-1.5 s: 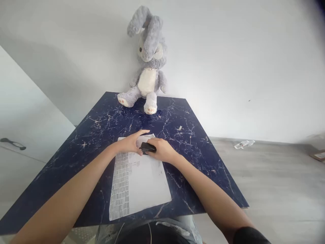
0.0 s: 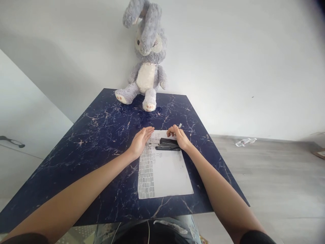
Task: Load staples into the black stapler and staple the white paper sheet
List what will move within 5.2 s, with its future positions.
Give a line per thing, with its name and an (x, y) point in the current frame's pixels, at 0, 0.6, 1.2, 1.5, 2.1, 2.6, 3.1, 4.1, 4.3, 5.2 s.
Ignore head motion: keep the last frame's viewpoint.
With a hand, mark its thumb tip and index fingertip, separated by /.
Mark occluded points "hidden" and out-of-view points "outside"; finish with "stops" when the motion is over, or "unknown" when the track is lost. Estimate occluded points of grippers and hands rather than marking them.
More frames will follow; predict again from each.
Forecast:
black stapler: (168, 144) (159, 137) (161, 141) (162, 145) (173, 147) (157, 147) (108, 141) (146, 143) (148, 144) (148, 145)
white paper sheet: (164, 163) (164, 163) (164, 163) (164, 163) (171, 163) (149, 164) (98, 159) (138, 161) (141, 161) (141, 161)
left hand: (145, 127)/(153, 127) (144, 126)/(155, 128) (155, 135)/(159, 132) (146, 130)/(149, 131) (163, 157)/(163, 142) (146, 156)/(150, 139) (94, 147)/(103, 136) (123, 129)/(130, 128) (136, 135)/(143, 131) (131, 122)/(141, 127)
right hand: (175, 125)/(169, 137) (160, 141)/(154, 135) (157, 143)/(155, 137) (162, 148)/(162, 147) (180, 129)/(177, 126) (157, 131)/(157, 123) (111, 126)/(108, 120) (148, 151)/(145, 141) (152, 151)/(150, 144) (161, 146)/(151, 140)

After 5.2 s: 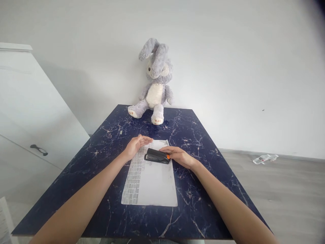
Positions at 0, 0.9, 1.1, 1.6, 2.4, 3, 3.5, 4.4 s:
black stapler: (157, 157) (158, 156) (158, 156) (161, 148) (161, 144) (164, 149) (161, 148) (164, 149)
left hand: (142, 134)/(151, 139) (138, 129)/(148, 137) (138, 130)/(148, 137) (140, 130)/(148, 133) (149, 139)/(150, 138) (146, 137)/(147, 135) (159, 157)/(158, 151) (151, 141)/(151, 145)
right hand: (170, 158)/(160, 151) (169, 158)/(160, 146) (169, 156)/(160, 147) (165, 153)/(162, 146) (170, 150)/(162, 144) (167, 152)/(166, 149) (164, 156)/(157, 151) (175, 141)/(173, 138)

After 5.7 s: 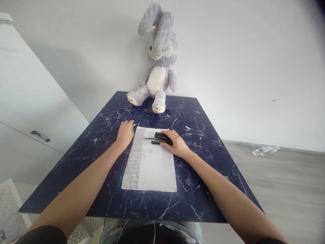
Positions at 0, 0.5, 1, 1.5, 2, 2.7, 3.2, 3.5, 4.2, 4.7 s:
black stapler: (162, 139) (163, 139) (164, 139) (163, 139) (163, 138) (169, 137) (167, 141) (161, 144) (180, 134) (177, 138)
white paper sheet: (150, 159) (150, 159) (150, 159) (150, 159) (150, 159) (150, 159) (150, 159) (150, 159) (143, 169) (144, 168)
small strip of staples: hidden (140, 126) (147, 133) hidden hidden hidden hidden hidden hidden hidden
left hand: (132, 126)/(136, 122) (141, 125)/(146, 122) (151, 136)/(149, 135) (152, 141)/(149, 139) (152, 141)/(150, 139) (152, 140)/(152, 139) (155, 145)/(153, 140) (154, 145)/(154, 144) (158, 148)/(162, 145) (160, 151)/(168, 147)
right hand: (162, 143)/(161, 133) (165, 141)/(162, 133) (165, 141)/(162, 133) (165, 141)/(162, 134) (165, 141)/(162, 133) (170, 139)/(168, 132) (166, 144)/(164, 136) (161, 146)/(159, 139) (179, 136)/(178, 130) (177, 139)/(175, 133)

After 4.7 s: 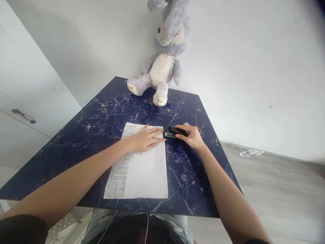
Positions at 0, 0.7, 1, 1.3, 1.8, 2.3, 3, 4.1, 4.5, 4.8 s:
black stapler: (176, 133) (178, 131) (178, 129) (179, 130) (179, 130) (178, 130) (175, 131) (169, 132) (170, 131) (173, 130)
right hand: (176, 134)/(174, 128) (177, 133)/(175, 127) (177, 130)/(176, 124) (168, 138)/(168, 139) (165, 135)/(165, 135) (178, 125)/(181, 121) (172, 131)/(169, 127) (169, 127)/(169, 133) (172, 126)/(170, 132) (179, 123)/(176, 131)

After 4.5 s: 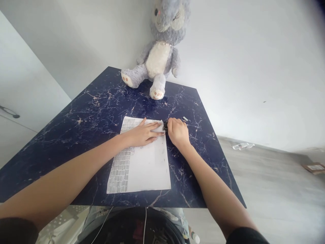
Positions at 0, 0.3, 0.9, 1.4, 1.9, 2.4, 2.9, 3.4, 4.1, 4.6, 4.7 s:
black stapler: (168, 126) (171, 125) (179, 122) (149, 135) (188, 143) (188, 143) (188, 143) (188, 143) (188, 143) (154, 135) (154, 135)
white paper sheet: (141, 155) (141, 155) (140, 157) (145, 158) (181, 159) (168, 157) (128, 146) (115, 145) (146, 154) stops
left hand: (156, 138)/(165, 135) (156, 138)/(165, 135) (157, 134)/(163, 129) (123, 105)/(126, 109) (123, 106)/(125, 110) (90, 93)/(88, 98) (75, 95)/(73, 98) (78, 93)/(79, 98) (135, 112)/(139, 118) (138, 114)/(141, 120) (137, 114)/(140, 120)
right hand: (169, 121)/(167, 127) (176, 117)/(173, 126) (177, 124)/(182, 126) (151, 141)/(149, 134) (201, 131)/(194, 124) (164, 123)/(165, 114) (122, 111)/(123, 103) (116, 122)/(106, 117) (156, 119)/(150, 123) (162, 138)/(153, 130) (166, 138)/(155, 129)

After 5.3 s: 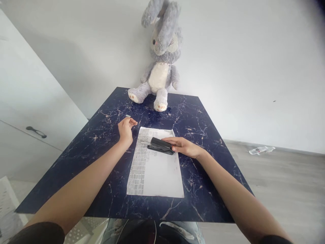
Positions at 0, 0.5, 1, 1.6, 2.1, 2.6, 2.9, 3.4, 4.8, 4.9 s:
black stapler: (161, 146) (162, 135) (170, 134) (167, 144) (165, 144) (165, 144) (165, 144) (164, 142) (168, 139) (168, 139)
small strip of staples: (128, 116) (128, 116) (128, 116) (128, 116) (128, 116) (129, 116) (131, 122) hidden hidden hidden
left hand: (130, 120)/(134, 121) (148, 121)/(152, 124) (148, 122)/(147, 121) (162, 143)/(160, 140) (162, 149)/(167, 147) (127, 123)/(131, 117) (128, 123)/(133, 119) (136, 124)/(139, 124) (157, 138)/(157, 140) (155, 139)/(156, 140)
right hand: (172, 150)/(161, 140) (170, 143)/(160, 139) (175, 138)/(170, 131) (169, 143)/(166, 137) (168, 146)/(168, 138) (191, 129)/(191, 131) (187, 128)/(184, 129) (166, 146)/(163, 136) (169, 143)/(167, 135) (169, 143)/(167, 135)

